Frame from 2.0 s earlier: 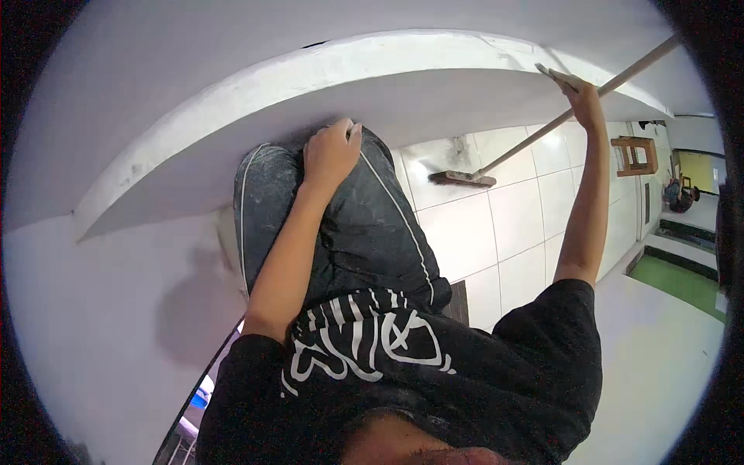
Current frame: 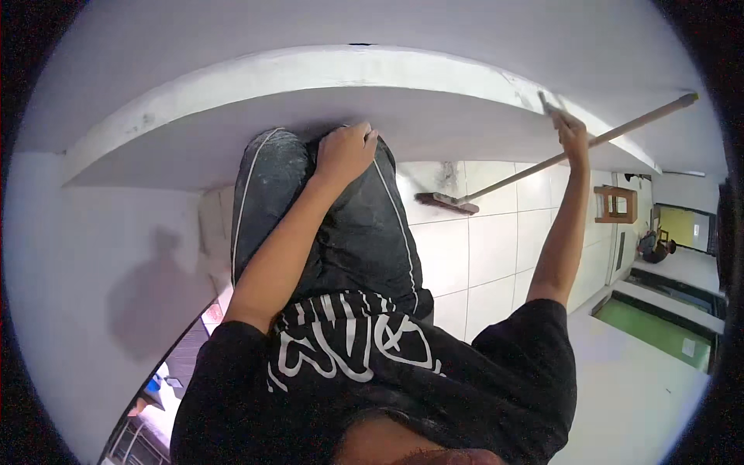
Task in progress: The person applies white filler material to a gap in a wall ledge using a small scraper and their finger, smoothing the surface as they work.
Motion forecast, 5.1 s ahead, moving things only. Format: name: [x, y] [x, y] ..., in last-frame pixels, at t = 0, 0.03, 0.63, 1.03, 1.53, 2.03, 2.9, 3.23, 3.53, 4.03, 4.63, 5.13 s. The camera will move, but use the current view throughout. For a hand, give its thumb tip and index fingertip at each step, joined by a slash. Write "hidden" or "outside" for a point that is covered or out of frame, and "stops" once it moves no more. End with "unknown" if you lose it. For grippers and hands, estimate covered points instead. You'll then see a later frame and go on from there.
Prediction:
folded piece of dusty sandpaper (small scraper): [550, 109] [548, 110] [543, 104] [407, 147] [248, 113] [127, 135] [221, 97] [106, 154] [133, 136] [121, 143] [251, 81] [257, 92]
left hand: [377, 132]/[365, 136] [375, 132]/[364, 136] [378, 133]/[366, 135] [409, 151]/[406, 157] [250, 123]/[261, 131] [127, 145]/[123, 145] [219, 118]/[214, 104] [108, 162]/[101, 157] [140, 140]/[134, 135] [125, 148]/[120, 137] [247, 103]/[246, 80] [255, 123]/[266, 79]
right hand: [559, 115]/[555, 109] [552, 114]/[548, 109] [550, 106]/[544, 100] [411, 162]/[413, 144] [376, 183]/[386, 158] [372, 175]/[375, 155] [374, 173]/[372, 161] [346, 166]/[361, 133] [343, 161]/[369, 129] stops

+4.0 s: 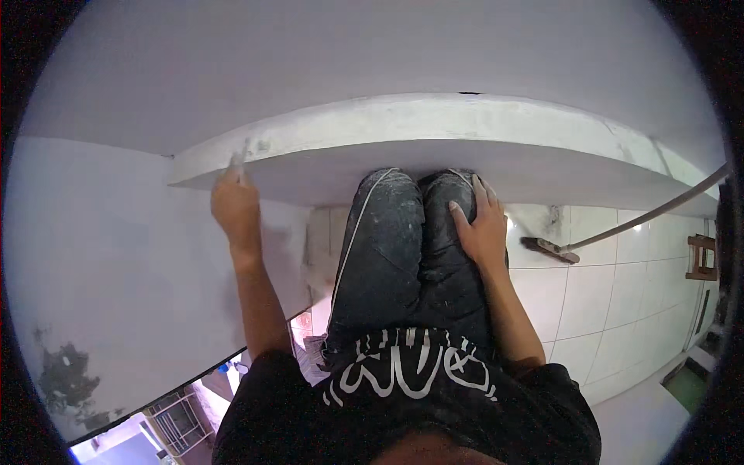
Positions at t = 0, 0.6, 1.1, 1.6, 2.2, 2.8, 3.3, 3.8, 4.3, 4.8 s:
folded piece of dusty sandpaper (small scraper): [238, 162] [368, 124] [374, 137] [373, 137] [379, 127] [391, 135] [394, 140] [399, 140] [372, 140] [375, 121]
left hand: [243, 167]/[237, 156] [365, 145]/[362, 121] [373, 165]/[383, 126] [363, 175]/[371, 129] [381, 157]/[378, 115] [392, 179]/[390, 128] [400, 182]/[394, 129] [408, 185]/[398, 132] [382, 179]/[374, 128] [386, 152]/[376, 113]

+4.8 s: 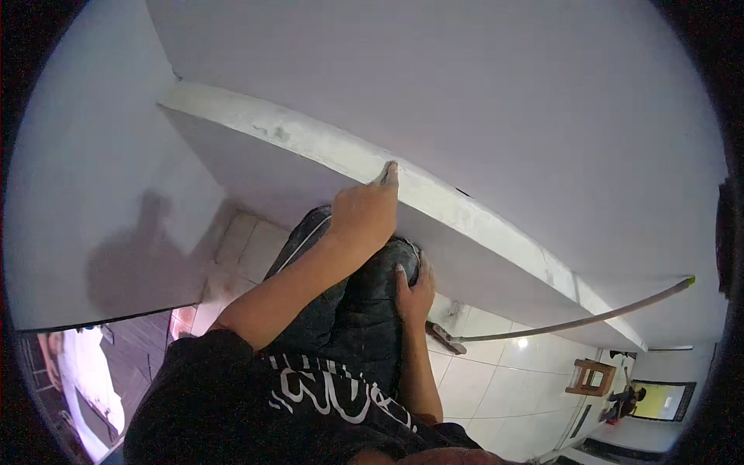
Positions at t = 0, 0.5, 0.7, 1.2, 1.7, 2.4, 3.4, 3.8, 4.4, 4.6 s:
left hand: [381, 203]/[389, 167] [372, 193]/[385, 153] [369, 211]/[384, 165] [367, 212]/[383, 170] [377, 214]/[387, 173] [378, 217]/[381, 175] [371, 219]/[382, 174] [378, 204]/[387, 162] [379, 205]/[389, 165] [372, 216]/[382, 172]

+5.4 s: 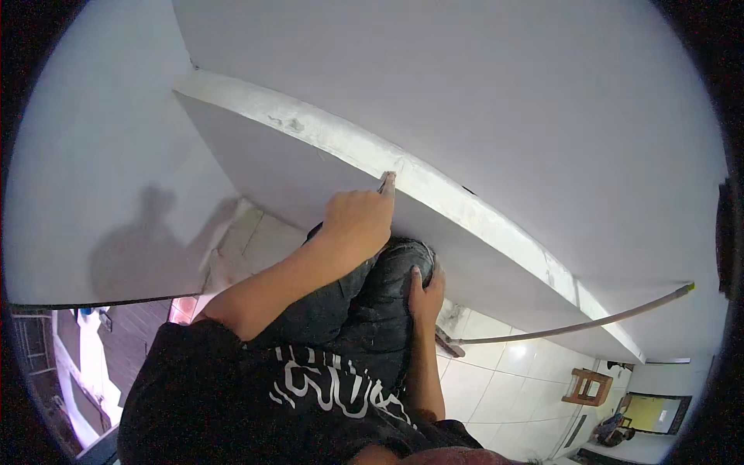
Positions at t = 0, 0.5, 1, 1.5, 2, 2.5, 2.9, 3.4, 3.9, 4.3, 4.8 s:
folded piece of dusty sandpaper (small scraper): [385, 183] [388, 177] [397, 160] [396, 162] [394, 162] [390, 166] [394, 158] [381, 179] [395, 179] [375, 158] [359, 153]
left hand: [374, 217]/[387, 173] [380, 212]/[389, 171] [386, 182]/[392, 156] [389, 194]/[394, 157] [382, 192]/[391, 158] [379, 195]/[391, 161] [384, 185]/[395, 153] [366, 208]/[379, 173] [391, 215]/[393, 173] [373, 185]/[377, 149] [349, 192]/[353, 147]

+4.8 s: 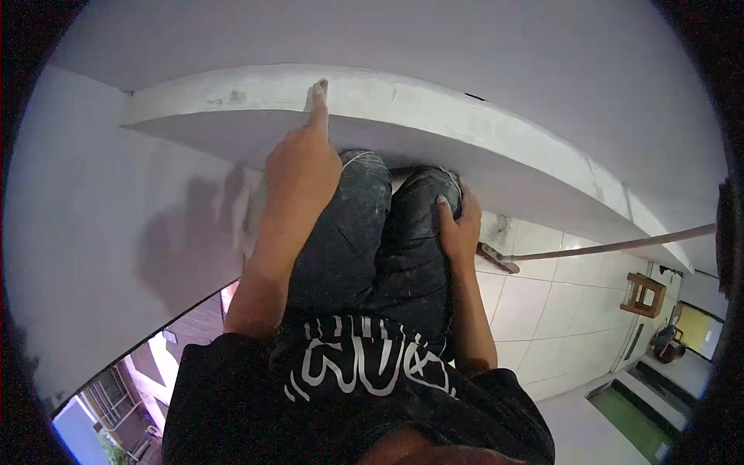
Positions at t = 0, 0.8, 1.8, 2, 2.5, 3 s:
folded piece of dusty sandpaper (small scraper): [319, 95] [406, 240] [378, 322] [357, 337] [339, 390] outside
left hand: [322, 145]/[310, 91] [401, 248]/[406, 229] [380, 322]/[385, 317] [359, 326]/[359, 323] [345, 380]/[357, 371] outside
right hand: [441, 199]/[463, 181] [417, 251]/[415, 229] [384, 323]/[396, 322] [361, 337]/[382, 338] [355, 400]/[376, 401] outside

